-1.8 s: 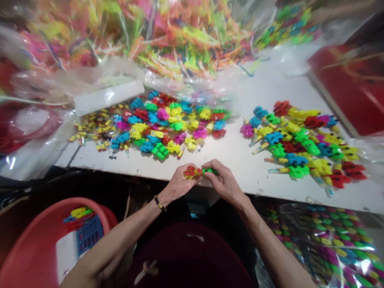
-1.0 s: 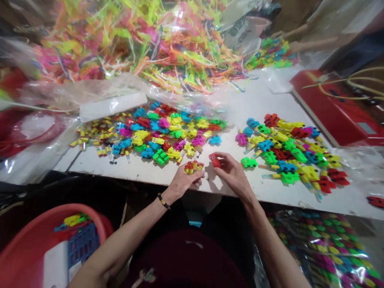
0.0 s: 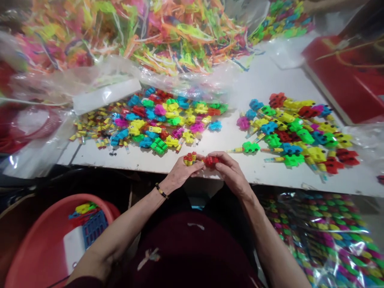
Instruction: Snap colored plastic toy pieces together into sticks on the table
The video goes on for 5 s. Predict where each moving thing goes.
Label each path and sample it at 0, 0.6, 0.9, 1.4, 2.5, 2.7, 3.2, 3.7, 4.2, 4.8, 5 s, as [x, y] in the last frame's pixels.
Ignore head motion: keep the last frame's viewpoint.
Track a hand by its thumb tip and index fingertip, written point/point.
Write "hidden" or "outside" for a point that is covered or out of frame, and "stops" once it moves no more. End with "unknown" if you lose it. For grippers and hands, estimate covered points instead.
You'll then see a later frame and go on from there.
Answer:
bunch of small yellow and red tubes: [190, 159] [193, 161] [195, 162] [196, 162] [188, 152] [218, 181] [189, 164] [191, 161] [193, 161] [196, 166] [196, 168]
red plastic toy piece: [211, 162] [211, 165] [212, 165] [215, 165] [277, 153] stops
blue plastic toy piece: [215, 126] [215, 126] [215, 126] [215, 126] [222, 139] [227, 146] [228, 155] [213, 158] [213, 164] [218, 168] [217, 169]
left hand: [207, 163]/[205, 161] [209, 167]/[204, 165] [210, 168]/[206, 167] [213, 168]/[208, 168] [204, 156]/[200, 159] [216, 176]/[219, 176] [207, 163]/[205, 165] [209, 163]/[203, 162] [211, 164]/[209, 160] [210, 172]/[208, 169] [209, 174]/[207, 171]
right hand: [213, 163]/[210, 156] [211, 164]/[207, 161] [209, 165]/[207, 162] [211, 166]/[210, 162] [220, 141]/[222, 138] [223, 149]/[229, 143] [224, 158]/[226, 148] [209, 162]/[215, 150] [213, 163]/[212, 160] [213, 169]/[210, 164] [211, 169]/[210, 165]

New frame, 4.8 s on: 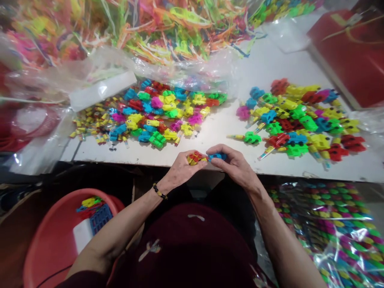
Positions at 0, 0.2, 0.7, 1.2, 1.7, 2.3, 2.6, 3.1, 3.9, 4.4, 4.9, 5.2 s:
bunch of small yellow and red tubes: [194, 158] [194, 159] [177, 149] [174, 146] [183, 152] [185, 155] [188, 157] [192, 159] [169, 156] [162, 155] [160, 149] [160, 149]
yellow plastic toy piece: [187, 130] [187, 130] [187, 130] [192, 138] [208, 151] [209, 155] [213, 158] [210, 158] hidden hidden hidden hidden
left hand: [209, 162]/[207, 160] [207, 164]/[206, 162] [195, 149]/[191, 147] [189, 145]/[187, 142] [199, 153]/[197, 150] [203, 156]/[200, 157] [206, 159]/[203, 158] [207, 163]/[203, 162] [187, 153]/[182, 155] [173, 151]/[174, 152] [172, 142]/[170, 147] [169, 145]/[171, 145]
right hand: [211, 159]/[209, 154] [209, 159]/[208, 155] [231, 135]/[236, 122] [198, 138]/[199, 137] [202, 148]/[205, 142] [202, 158]/[205, 151] [206, 160]/[209, 152] [207, 158]/[205, 156] [222, 136]/[223, 127] [181, 144]/[181, 149] [188, 131]/[194, 132] [177, 141]/[181, 146]

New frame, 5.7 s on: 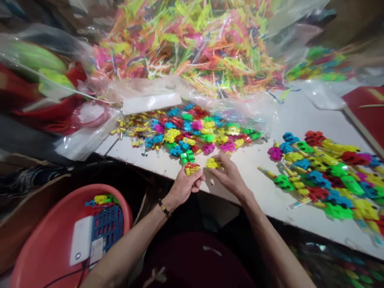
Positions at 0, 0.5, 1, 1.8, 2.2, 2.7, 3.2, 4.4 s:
bunch of small yellow and red tubes: [191, 169] [205, 177] [217, 184] [225, 190] [224, 189] [220, 166] hidden [222, 189]
yellow plastic toy piece: [212, 163] [228, 179] [230, 187] [240, 196] [237, 196] hidden hidden hidden
magenta plastic toy piece: [227, 146] [227, 146] [227, 146] [227, 146] [227, 146] [227, 146] [239, 174] [242, 194]
left hand: [206, 169]/[200, 171] [221, 182]/[218, 179] [226, 191]/[225, 187] [239, 203]/[228, 198] [240, 205]/[228, 200] [241, 170]/[226, 170] unknown
right hand: [207, 167]/[209, 162] [229, 180]/[222, 174] [234, 185]/[225, 183] [242, 195]/[231, 193] [239, 197]/[230, 194] [248, 154]/[249, 140] [240, 181]/[238, 165] [248, 193]/[239, 189]

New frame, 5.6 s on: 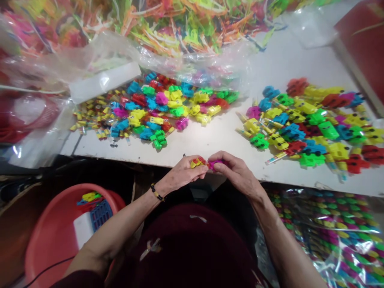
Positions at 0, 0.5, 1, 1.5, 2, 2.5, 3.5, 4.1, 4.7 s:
bunch of small yellow and red tubes: [197, 162] [198, 178] [180, 170] [141, 149] [148, 151] [177, 164] [187, 171] [187, 167] [195, 163]
magenta plastic toy piece: [215, 165] [215, 177] hidden hidden hidden hidden hidden hidden hidden
green plastic toy piece: [159, 139] [159, 139] [159, 139] [178, 131] [181, 152] [201, 164] [203, 171] [204, 169] hidden
left hand: [212, 168]/[206, 171] [213, 182]/[205, 187] [178, 169]/[185, 163] [139, 153]/[147, 148] [155, 145]/[157, 147] [191, 165]/[190, 162] [197, 173]/[192, 174] [201, 172]/[189, 172] [214, 166]/[207, 162]
right hand: [212, 163]/[209, 162] [210, 178]/[207, 175] [218, 141]/[221, 128] [177, 136]/[175, 130] [181, 153]/[178, 145] [192, 167]/[192, 157] [199, 173]/[196, 168] [202, 171]/[202, 169] [289, 140]/[294, 120]

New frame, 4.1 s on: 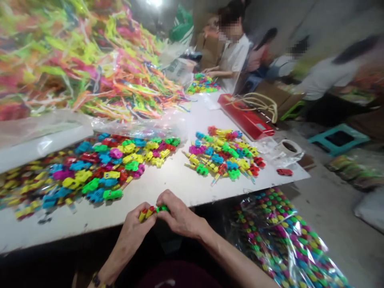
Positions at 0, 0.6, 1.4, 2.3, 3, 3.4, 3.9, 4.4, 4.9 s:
bunch of small yellow and red tubes: [146, 214] [151, 206] [140, 249] [104, 220] [131, 208] [141, 206] [143, 211] [146, 222] [144, 225]
green plastic toy piece: [113, 194] [113, 194] [113, 194] [136, 200] [151, 200] [159, 200] [159, 205] [161, 215] [159, 218]
left hand: [159, 214]/[149, 218] [166, 203]/[164, 202] [155, 252]/[151, 253] [112, 218]/[120, 215] [143, 207]/[143, 207] [152, 206]/[151, 205] [153, 210]/[149, 213] [155, 223]/[154, 221] [151, 227]/[150, 225]
right hand: [160, 213]/[159, 210] [212, 167]/[210, 154] [136, 276]/[129, 249] [132, 201]/[134, 195] [146, 201]/[145, 197] [153, 203]/[150, 198] [154, 208]/[150, 204] [156, 219]/[149, 214] [155, 224]/[145, 216]

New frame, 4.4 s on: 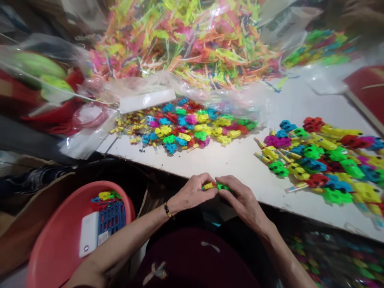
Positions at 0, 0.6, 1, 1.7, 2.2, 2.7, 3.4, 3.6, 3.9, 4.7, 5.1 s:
bunch of small yellow and red tubes: [208, 186] [208, 187] [208, 190] [207, 195] [209, 183] hidden hidden hidden hidden hidden hidden
green plastic toy piece: [223, 188] [223, 190] [221, 192] [218, 196] [221, 184] hidden hidden hidden hidden hidden hidden
magenta plastic toy piece: [203, 142] [203, 142] [203, 142] [203, 142] [203, 142] [203, 142] [203, 142] [203, 142] [215, 152] [235, 168] [228, 174]
small yellow tubes: hidden hidden hidden hidden hidden hidden [193, 163] [199, 165] [202, 167] [209, 171] [208, 173]

